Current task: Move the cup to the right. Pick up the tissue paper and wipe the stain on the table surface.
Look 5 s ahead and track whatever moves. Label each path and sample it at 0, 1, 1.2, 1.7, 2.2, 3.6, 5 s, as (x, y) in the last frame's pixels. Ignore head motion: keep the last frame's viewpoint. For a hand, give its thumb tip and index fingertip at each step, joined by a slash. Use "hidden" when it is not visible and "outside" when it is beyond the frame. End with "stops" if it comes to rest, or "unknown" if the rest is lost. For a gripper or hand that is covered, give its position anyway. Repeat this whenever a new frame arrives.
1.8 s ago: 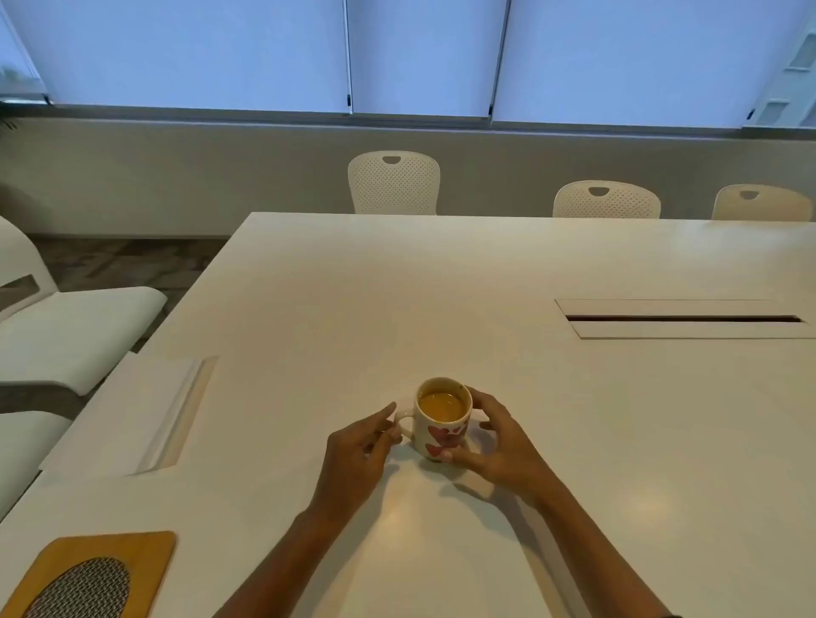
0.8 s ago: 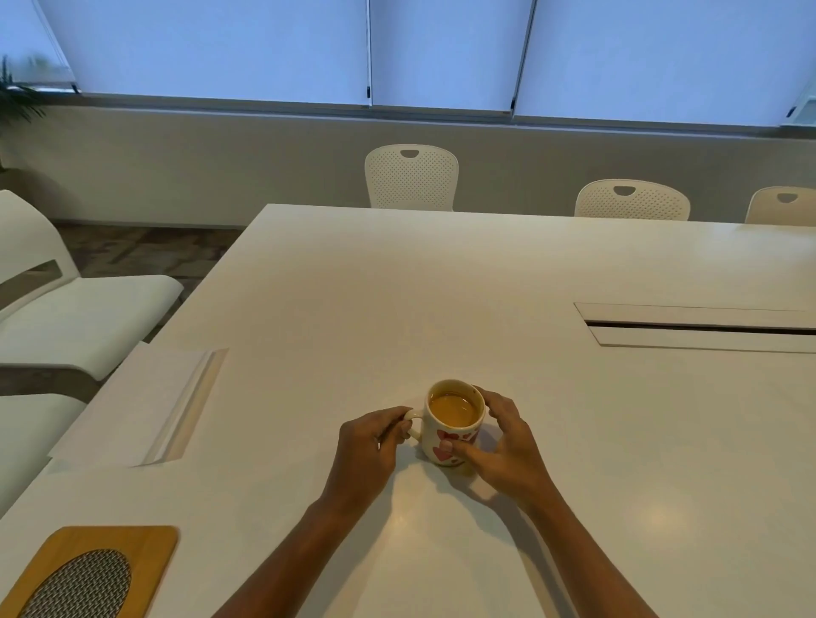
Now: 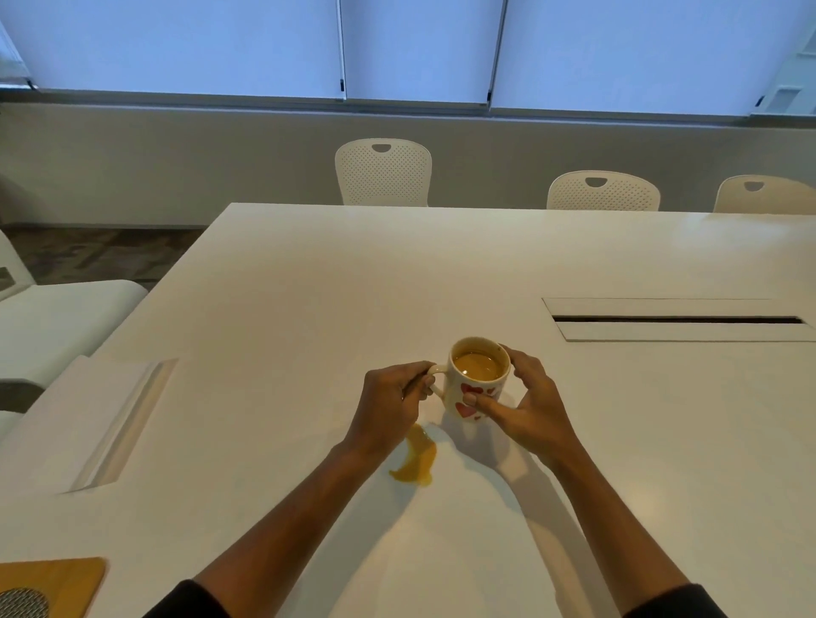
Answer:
white mug with red hearts: (476, 378) (531, 371) stops
white tissue paper: (70, 427) (70, 427) (70, 427) (70, 427) (70, 427) (127, 398) (273, 369)
left hand: (428, 375)/(437, 366) (492, 368)/(495, 360) (493, 369)/(496, 361) (475, 363)/(449, 317) (335, 336)/(301, 279) (122, 417)/(91, 406) (195, 365)/(205, 357)
right hand: (467, 400)/(489, 347) (524, 385)/(542, 345) (524, 383)/(542, 346) (527, 352)/(565, 302) (427, 322)/(460, 263) (272, 446)/(296, 391) (302, 364)/(303, 363)

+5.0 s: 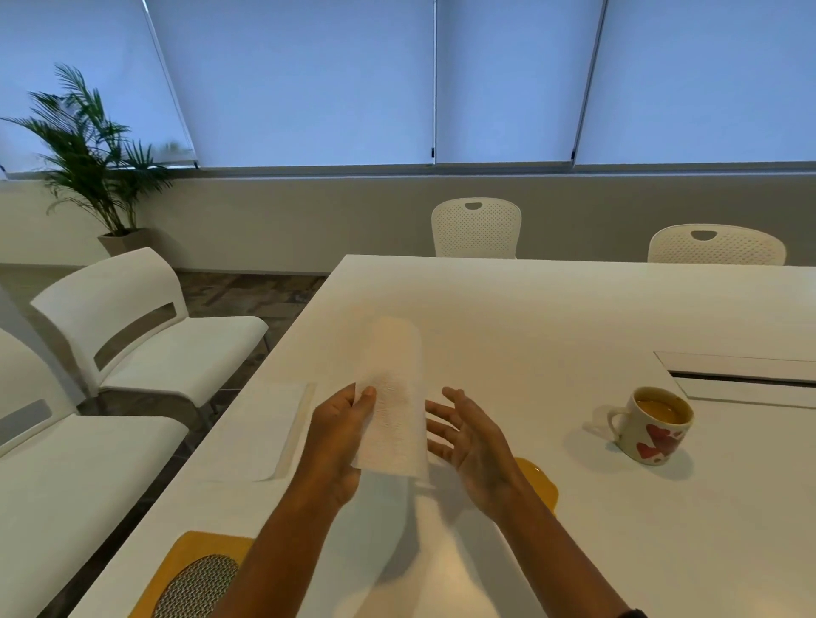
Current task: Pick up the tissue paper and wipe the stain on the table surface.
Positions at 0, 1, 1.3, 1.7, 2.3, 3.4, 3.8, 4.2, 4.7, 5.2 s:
white mug with red hearts: (654, 426) (654, 426) (654, 426) (654, 426) (654, 426) (659, 423) (658, 422) (675, 400) (695, 385) (659, 374)
white tissue paper: (391, 400) (492, 442) (497, 441) (501, 430) (560, 428) (752, 474) (742, 472) (707, 439) (639, 449) (611, 437)
left hand: (372, 385)/(377, 379) (483, 437)/(476, 396) (488, 437)/(482, 398) (490, 426)/(485, 419) (545, 421)/(539, 423) (706, 437)/(649, 386) (699, 433)/(652, 388) (720, 409)/(667, 364) (732, 380)/(692, 345) (690, 366)/(651, 331)
right hand: (449, 392)/(440, 394) (527, 440)/(532, 399) (533, 445)/(538, 406) (541, 425)/(546, 416) (596, 417)/(595, 399) (813, 459)/(805, 447) (810, 459)/(800, 447) (760, 435)/(767, 411) (723, 427)/(707, 410) (673, 414)/(652, 401)

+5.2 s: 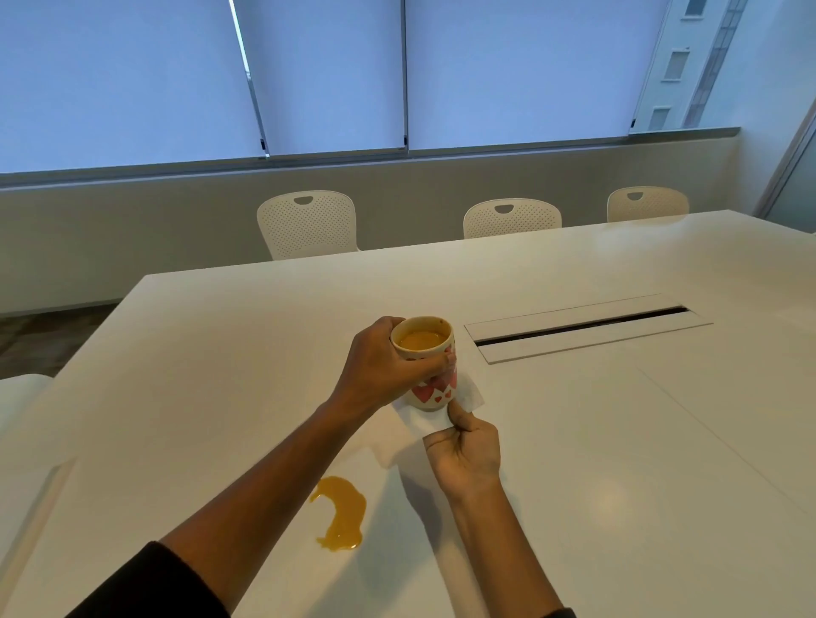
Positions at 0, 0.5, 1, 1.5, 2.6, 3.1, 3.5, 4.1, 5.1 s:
white mug with red hearts: (426, 363) (399, 357) (387, 357) (391, 365) (412, 366) (406, 362) (397, 363) (400, 367) (410, 375)
white tissue paper: (437, 415) (423, 416) (455, 421) (445, 418) (405, 413) (397, 411) (402, 419) (442, 413) (426, 425)
left hand: (443, 351)/(416, 321) (418, 351)/(390, 318) (409, 353)/(378, 318) (411, 358)/(381, 323) (433, 358)/(404, 323) (424, 354)/(396, 318) (416, 357)/(392, 324) (417, 361)/(393, 327) (428, 365)/(403, 331)
right hand: (450, 395)/(439, 384) (439, 412)/(429, 394) (462, 418)/(447, 401) (462, 410)/(463, 388) (439, 383)/(429, 372) (414, 402)/(405, 384) (423, 411)/(413, 397) (456, 417)/(448, 398) (439, 384)/(427, 372)

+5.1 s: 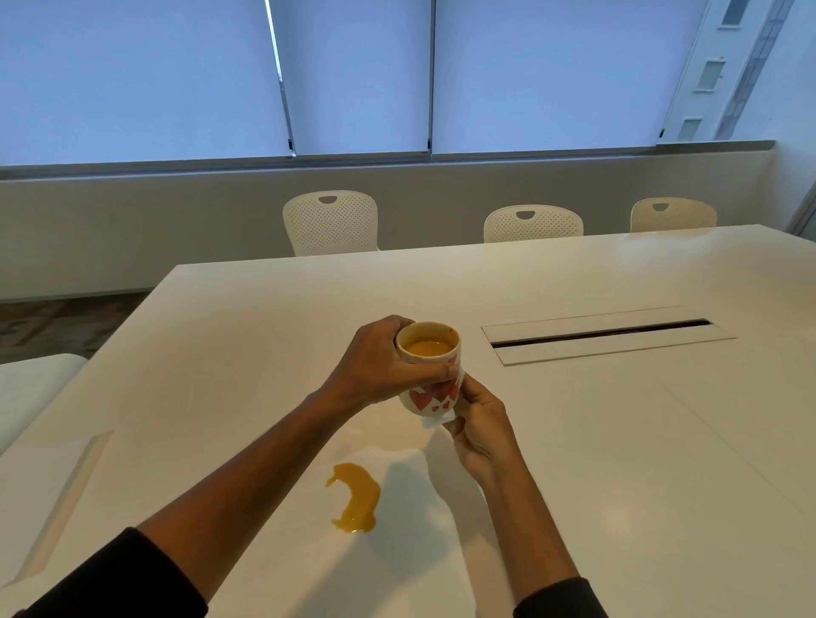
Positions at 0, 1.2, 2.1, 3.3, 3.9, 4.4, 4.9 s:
white mug with red hearts: (430, 367) (406, 365) (413, 371) (424, 372) (421, 368) (431, 369) (449, 384)
white tissue paper: (441, 418) (487, 357) (452, 428) (514, 425) (464, 409) (466, 464) (537, 546)
left hand: (447, 358)/(424, 326) (426, 359)/(399, 326) (429, 367)/(403, 333) (442, 369)/(415, 331) (440, 364)/(412, 328) (452, 368)/(422, 333) (473, 382)/(444, 351)
right hand: (456, 379)/(445, 367) (502, 369)/(477, 353) (477, 434)/(443, 422) (512, 406)/(503, 409) (467, 416)/(450, 399) (487, 473)/(453, 457) (538, 527)/(522, 517)

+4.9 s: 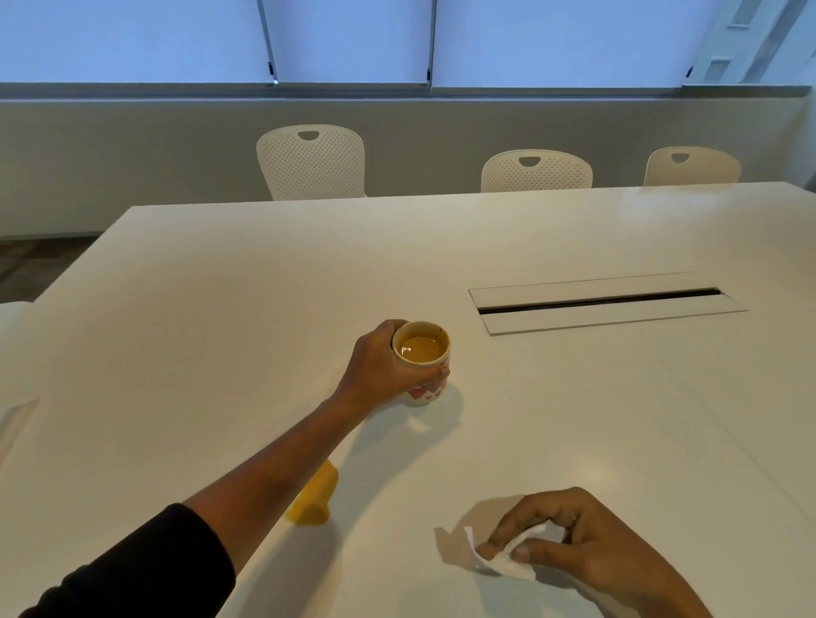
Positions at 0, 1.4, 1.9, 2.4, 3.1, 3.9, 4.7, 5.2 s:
white mug with red hearts: (422, 362) (439, 364) stops
white tissue paper: (507, 556) (558, 516) (384, 467) (307, 463) (307, 472) (316, 468) (316, 468) (323, 461)
left hand: (447, 364)/(418, 323) (461, 373)/(420, 321) (272, 383)/(252, 354) (95, 547)/(84, 513) (7, 612)/(13, 577) outside/(39, 592) outside outside
right hand: (511, 534)/(492, 521) (563, 513)/(559, 486) (382, 470)/(390, 450) (316, 465)/(305, 461) (308, 470)/(311, 473) (316, 482)/(304, 459) (320, 464)/(311, 463) (332, 447)/(327, 446)

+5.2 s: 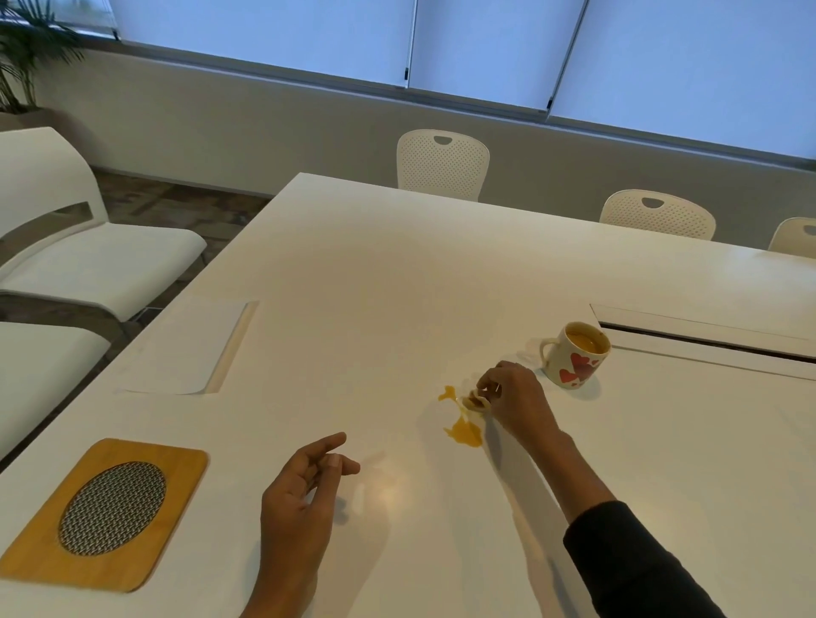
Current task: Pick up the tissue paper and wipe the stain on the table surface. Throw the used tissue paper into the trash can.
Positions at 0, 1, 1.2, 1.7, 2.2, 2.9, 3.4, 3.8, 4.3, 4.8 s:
white tissue paper: (476, 403) (464, 403) (470, 414) (458, 427) (459, 421) (431, 409) (100, 496) outside outside outside
left hand: (332, 457)/(341, 439) (342, 460)/(351, 441) (339, 460)/(349, 441) (348, 472)/(357, 453) (346, 504)/(353, 482) (255, 537)/(259, 514) (31, 568)/(29, 541) outside outside outside
right hand: (485, 394)/(482, 393) (470, 405)/(462, 397) (478, 415)/(473, 411) (465, 430)/(463, 430) (476, 420)/(469, 417) (435, 413)/(428, 405) (81, 500)/(84, 489) outside outside outside

